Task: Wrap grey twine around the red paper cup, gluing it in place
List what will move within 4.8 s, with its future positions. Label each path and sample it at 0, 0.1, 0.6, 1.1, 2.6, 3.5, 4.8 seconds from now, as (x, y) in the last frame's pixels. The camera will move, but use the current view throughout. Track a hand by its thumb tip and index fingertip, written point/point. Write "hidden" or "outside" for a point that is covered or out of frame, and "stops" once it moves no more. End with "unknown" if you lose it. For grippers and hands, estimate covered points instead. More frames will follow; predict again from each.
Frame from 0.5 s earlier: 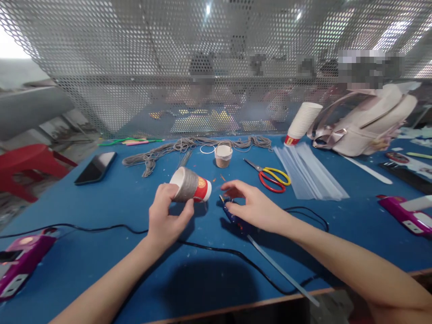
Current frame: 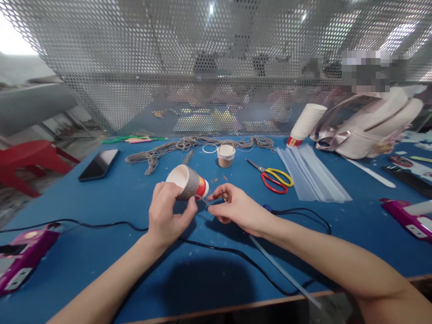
red paper cup wrapped with grey twine: (189, 184) (191, 184) (203, 198) (207, 205) (208, 208) (207, 207) (209, 187)
left hand: (190, 198)/(188, 200) (191, 198)/(189, 201) (202, 204)/(199, 204) (204, 207)/(203, 208) (203, 209)/(198, 212) (203, 211)/(198, 213) (196, 197)/(194, 184)
right hand: (207, 211)/(214, 196) (208, 213)/(212, 200) (213, 201)/(210, 205) (216, 203)/(214, 205) (220, 210)/(221, 209) (221, 206)/(223, 205) (211, 206)/(215, 179)

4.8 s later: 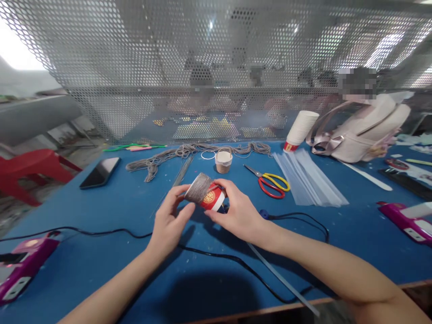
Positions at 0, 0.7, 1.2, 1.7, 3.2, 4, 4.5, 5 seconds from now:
red paper cup wrapped with grey twine: (206, 193) (199, 201) (203, 208) (202, 209) (196, 201) (199, 202) stops
left hand: (193, 203)/(192, 191) (196, 208)/(190, 204) (200, 212)/(197, 207) (198, 212)/(195, 209) (191, 204)/(184, 204) (195, 206)/(189, 204) (197, 209)/(192, 206) (197, 209)/(192, 207)
right hand: (208, 212)/(211, 185) (210, 207)/(208, 205) (212, 204)/(215, 210) (213, 205)/(215, 210) (253, 225)/(235, 217) (236, 232)/(242, 234) (233, 236)/(242, 239) (233, 239)/(243, 242)

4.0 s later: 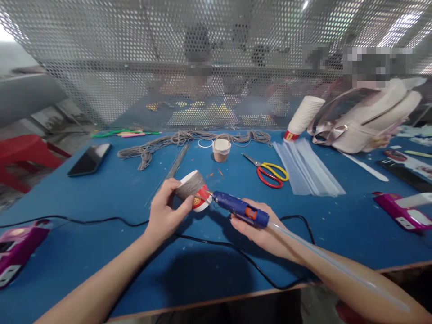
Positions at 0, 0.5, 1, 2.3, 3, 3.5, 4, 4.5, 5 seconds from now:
blue hot glue gun: (240, 209) (235, 216) (234, 219) (240, 213) (244, 209) (245, 206) (243, 211) (244, 211) (243, 215)
left hand: (190, 195)/(184, 194) (193, 198)/(187, 196) (192, 198)/(188, 196) (193, 200)/(188, 196) (192, 200)/(186, 197) (191, 201)/(186, 197) (192, 203)/(187, 199) stops
right hand: (233, 221)/(239, 224) (229, 226)/(239, 229) (229, 229)/(239, 231) (235, 223)/(248, 228) (237, 220)/(253, 226) (237, 219)/(251, 225) (236, 224)/(251, 230) (238, 224)/(253, 230) (238, 228)/(255, 232)

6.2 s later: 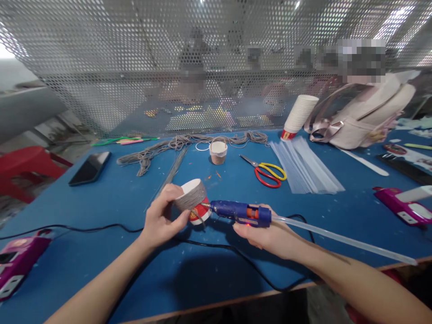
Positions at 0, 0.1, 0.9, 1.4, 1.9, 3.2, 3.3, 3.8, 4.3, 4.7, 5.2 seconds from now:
red paper cup wrapped with grey twine: (194, 201) (194, 201) (194, 201) (195, 201) (185, 193) (195, 203) (195, 204) stops
left hand: (187, 209)/(184, 204) (187, 209)/(185, 205) (188, 210)/(185, 205) (189, 209)/(185, 205) (178, 198)/(172, 197) (191, 206)/(187, 205) stops
right hand: (234, 227)/(251, 231) (235, 224)/(251, 230) (235, 222)/(251, 230) (235, 226)/(252, 230) (246, 219)/(245, 213) (206, 200)/(211, 207) (206, 201)/(212, 208) (207, 204)/(213, 210) (206, 206)/(214, 210) (210, 205)/(214, 208) (210, 201)/(214, 206)

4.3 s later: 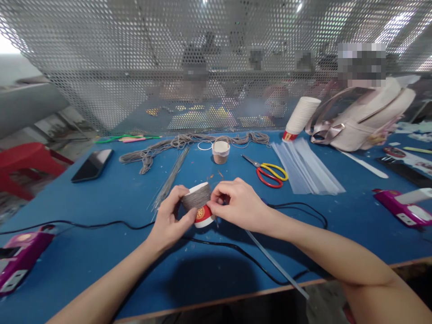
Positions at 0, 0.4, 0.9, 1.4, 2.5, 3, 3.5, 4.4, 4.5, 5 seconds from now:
red paper cup wrapped with grey twine: (199, 204) (198, 206) (200, 205) (196, 204) (196, 209) (195, 209) (195, 209) (198, 196) (200, 191) (200, 188)
left hand: (194, 206)/(191, 204) (191, 206)/(190, 204) (193, 204)/(190, 203) (195, 205)/(186, 202) (195, 203)/(186, 205) (194, 203)/(185, 205) (194, 202)/(184, 205) (186, 212)/(185, 199) (194, 208)/(190, 191) (197, 201)/(195, 195)
right hand: (210, 204)/(217, 208) (214, 203)/(217, 206) (213, 199)/(217, 204) (211, 205)/(214, 205) (215, 201)/(219, 208) (215, 203)/(217, 208) (213, 201)/(217, 208) (199, 218)/(202, 182) (201, 212)/(204, 177) (202, 206)/(205, 173)

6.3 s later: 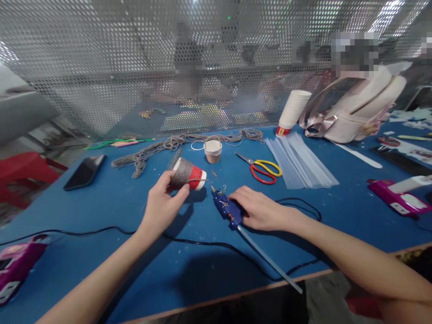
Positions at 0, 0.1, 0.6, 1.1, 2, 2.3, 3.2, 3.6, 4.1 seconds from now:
red paper cup wrapped with grey twine: (188, 176) (188, 176) (195, 189) (196, 189) (198, 191) (198, 192) stops
blue hot glue gun: (228, 208) (236, 203) (237, 206) (231, 212) (231, 218) (233, 217) (240, 206) (240, 208) (230, 224)
left hand: (187, 185)/(185, 180) (188, 185)/(185, 180) (194, 199)/(192, 195) (194, 200)/(193, 199) (194, 203)/(193, 199) stops
right hand: (243, 213)/(229, 203) (245, 213)/(231, 197) (229, 215)/(232, 215) (225, 218)/(228, 218) (228, 223)/(232, 222) (228, 222)/(234, 224) (231, 214)/(246, 221) (231, 216)/(245, 223) (228, 229)/(236, 232)

